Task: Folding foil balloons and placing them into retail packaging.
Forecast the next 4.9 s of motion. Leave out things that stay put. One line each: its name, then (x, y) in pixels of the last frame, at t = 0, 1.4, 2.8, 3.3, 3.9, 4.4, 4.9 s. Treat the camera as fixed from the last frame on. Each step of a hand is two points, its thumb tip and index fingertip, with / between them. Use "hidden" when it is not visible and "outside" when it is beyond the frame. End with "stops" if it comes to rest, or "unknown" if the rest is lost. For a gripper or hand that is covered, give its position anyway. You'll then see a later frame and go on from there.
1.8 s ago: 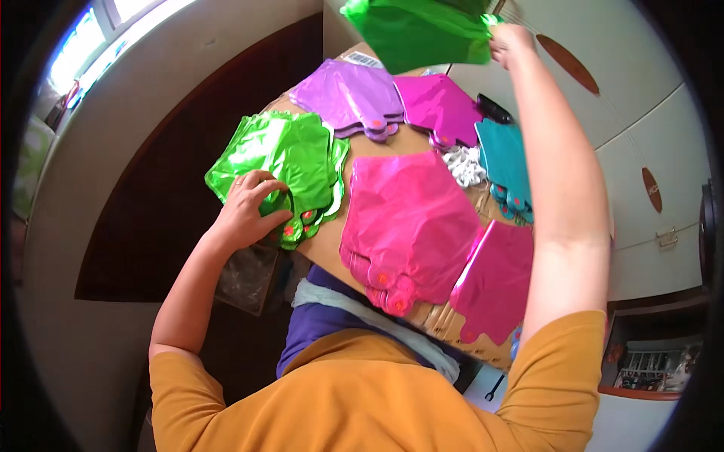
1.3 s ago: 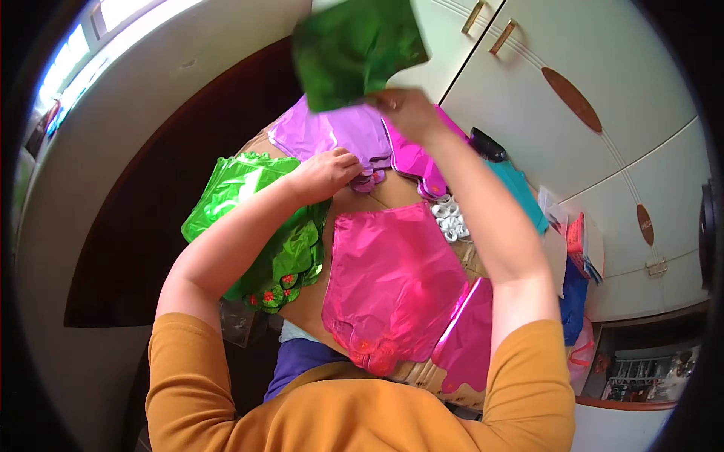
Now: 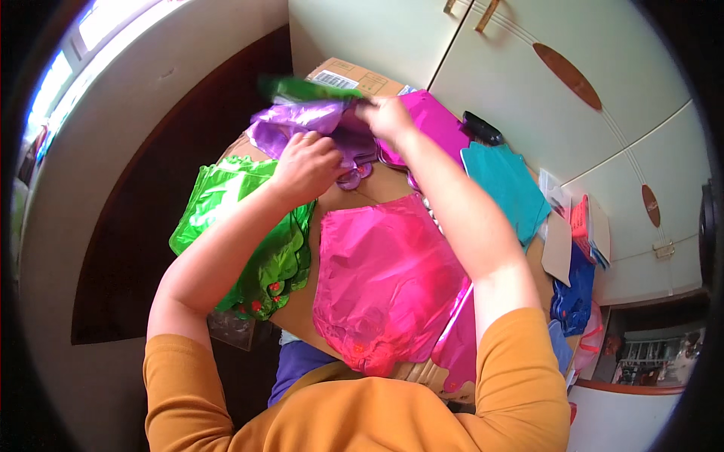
green foil balloon: (308, 88) (437, 83) (430, 114) (476, 135) (527, 165) (506, 177) (515, 176)
lilac foil balloon: (303, 120) hidden hidden hidden (570, 209) (552, 214) (557, 217)
magenta foil balloon: (432, 127) (432, 127) (421, 134) (482, 76) hidden hidden hidden
teal foil balloon: (506, 186) (506, 186) (506, 186) (506, 186) (506, 186) (508, 226) (512, 218)
left hand: (343, 170)/(339, 157) (412, 187)/(425, 179) (432, 150)/(433, 146) (414, 171)/(408, 149) (490, 237)/(501, 235) (492, 225)/(493, 221) (510, 209)/(512, 204)
right hand: (355, 108)/(353, 103) (457, 141)/(442, 130) (434, 163)/(433, 157) (519, 69)/(526, 77) (522, 211)/(519, 204) (509, 223)/(506, 218) (508, 222)/(510, 211)

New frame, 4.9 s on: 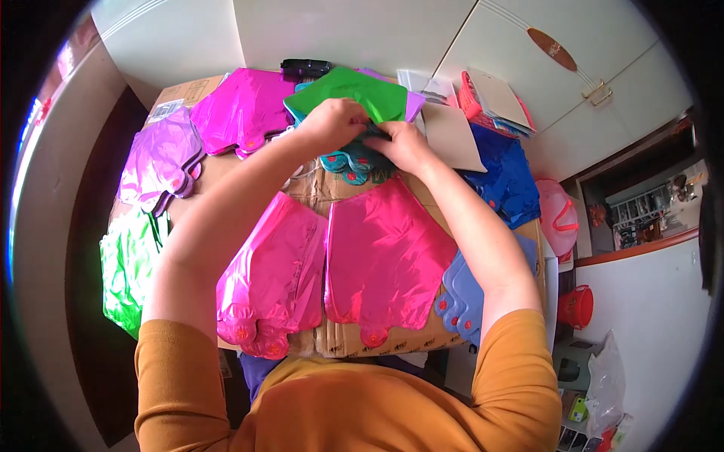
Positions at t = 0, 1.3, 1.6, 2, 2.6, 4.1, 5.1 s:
green foil balloon: (351, 90) (516, 147) (513, 150) (512, 149) (531, 126) (616, 222) (514, 273)
lilac foil balloon: (414, 104) (552, 153) (542, 163) (543, 162) hidden hidden (544, 299)
dark blue foil balloon: (505, 175) (490, 192) (489, 194) (489, 191) (506, 167) (570, 244) hidden
light blue foil balloon: (464, 292) (464, 292) (464, 292) (464, 292) (464, 292) (485, 269) (465, 280)
left hand: (360, 125)/(362, 119) (467, 203)/(483, 201) (469, 196)/(478, 196) (488, 187)/(486, 185) (484, 204)/(484, 188) (454, 321)/(467, 323) (486, 308)/(484, 299)
right hand: (371, 140)/(370, 127) (506, 188)/(507, 182) (499, 191)/(500, 188) (495, 201)/(496, 190) (532, 165)/(532, 162) (617, 262)/(617, 261) (476, 324)/(496, 318)

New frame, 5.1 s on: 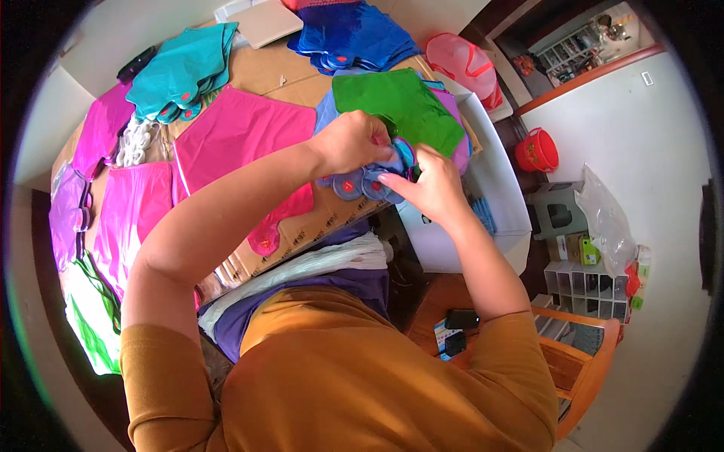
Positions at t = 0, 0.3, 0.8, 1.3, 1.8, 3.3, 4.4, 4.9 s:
green foil balloon: (398, 106) (399, 106) (414, 77) (537, 49) hidden (225, 171) (231, 224) (233, 215)
lilac foil balloon: (454, 119) (453, 118) hidden hidden hidden (303, 135) (307, 185) (310, 177)
dark blue foil balloon: hidden hidden hidden (538, 139) (440, 25) hidden hidden hidden
light blue foil balloon: (379, 153) (381, 156) (391, 108) (520, 91) outside hidden (232, 295) (237, 288)
pink foil balloon: (243, 141) (243, 141) (243, 141) (243, 141) (243, 141) (277, 249) (307, 287) (311, 276)
left hand: (388, 157)/(383, 150) (394, 150)/(384, 147) (369, 179)/(370, 143) (377, 179)/(375, 141) (295, 226)/(285, 191) (263, 263)/(250, 244) (285, 269)/(310, 256) (293, 258)/(313, 250)
right hand: (383, 179)/(408, 165) (387, 170)/(407, 162) (433, 115)/(435, 113) (562, 78)/(562, 79) outside (296, 201)/(285, 197) (333, 241)/(332, 237) (329, 233)/(337, 241)

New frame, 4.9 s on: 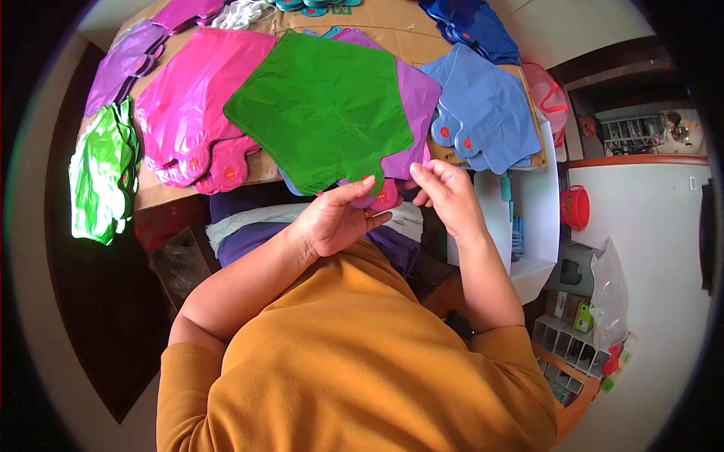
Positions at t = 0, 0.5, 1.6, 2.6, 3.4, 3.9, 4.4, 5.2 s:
green foil balloon: (322, 110) (335, 123) (349, 142) (328, 129) (342, 137) (347, 139) (362, 137) (365, 134)
lilac foil balloon: (416, 107) (427, 120) (448, 132) hidden hidden hidden hidden hidden
light blue foil balloon: (288, 184) (273, 178) (261, 136) hidden (258, 116) (263, 119) (271, 113) hidden
pink foil balloon: (382, 197) (371, 221) (390, 231) hidden (442, 151) (432, 164) (446, 166) hidden
left hand: (368, 174)/(387, 178) (365, 206)/(375, 203) (357, 221)/(365, 228) (344, 209)/(347, 213) (325, 198)/(356, 208) (334, 193)/(363, 201) (363, 206)/(375, 209) (374, 204)/(381, 209)
right hand: (411, 166)/(410, 181) (408, 168)/(400, 175) (429, 142)/(413, 131) (372, 87)/(370, 85) (411, 117)/(398, 104) (417, 120)/(396, 104) (357, 52)/(371, 64) (377, 52)/(380, 59)

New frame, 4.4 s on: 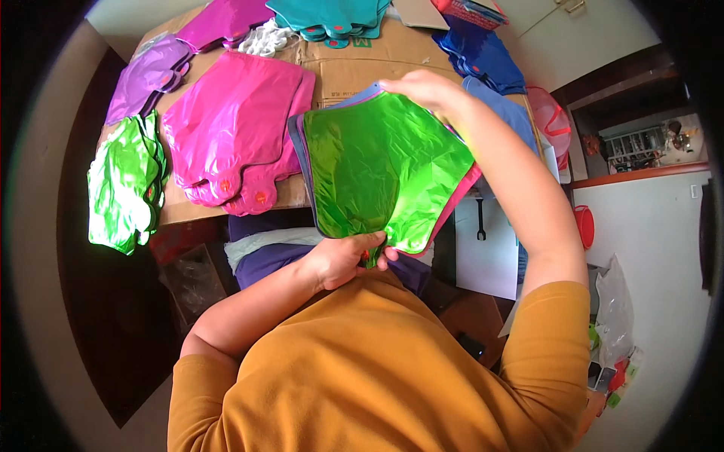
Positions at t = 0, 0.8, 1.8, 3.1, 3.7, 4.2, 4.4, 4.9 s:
left hand: (383, 232)/(394, 235) (393, 231)/(399, 235) (388, 234)/(392, 240) (389, 244)/(397, 239) (395, 233)/(399, 240) (393, 229)/(397, 236) (384, 227)/(398, 226) (379, 218)/(399, 220)
right hand: (377, 85)/(389, 97) (395, 85)/(397, 91) (412, 83)/(407, 85) (380, 65)/(385, 87) (393, 82)/(393, 90) (385, 89)/(382, 89) (379, 72)/(376, 72) (382, 85)/(378, 85)

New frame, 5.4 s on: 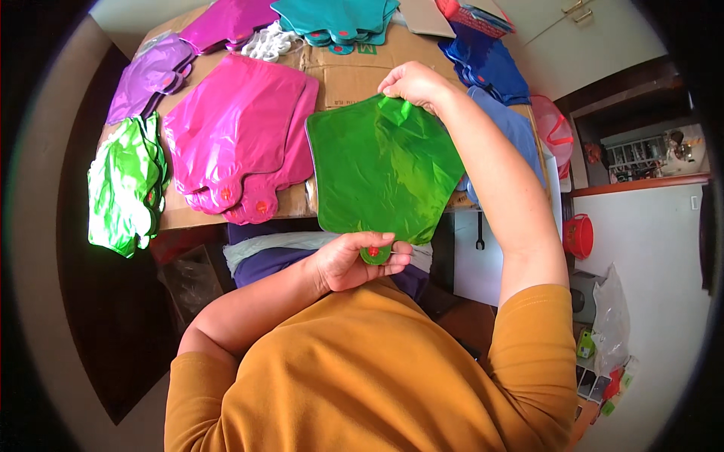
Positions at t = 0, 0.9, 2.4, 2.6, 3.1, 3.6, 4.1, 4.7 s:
left hand: (391, 233)/(402, 237) (391, 223)/(399, 229) (394, 229)/(395, 237) (391, 230)/(399, 234) (390, 218)/(400, 220) (393, 219)/(397, 223) (396, 222)/(396, 225) (399, 222)/(402, 227)
right hand: (382, 92)/(378, 92) (380, 91)/(377, 91) (392, 90)/(385, 90) (400, 92)/(384, 89) (394, 86)/(377, 81) (392, 87)/(379, 83) (385, 83)/(374, 84) (385, 75)/(381, 74)

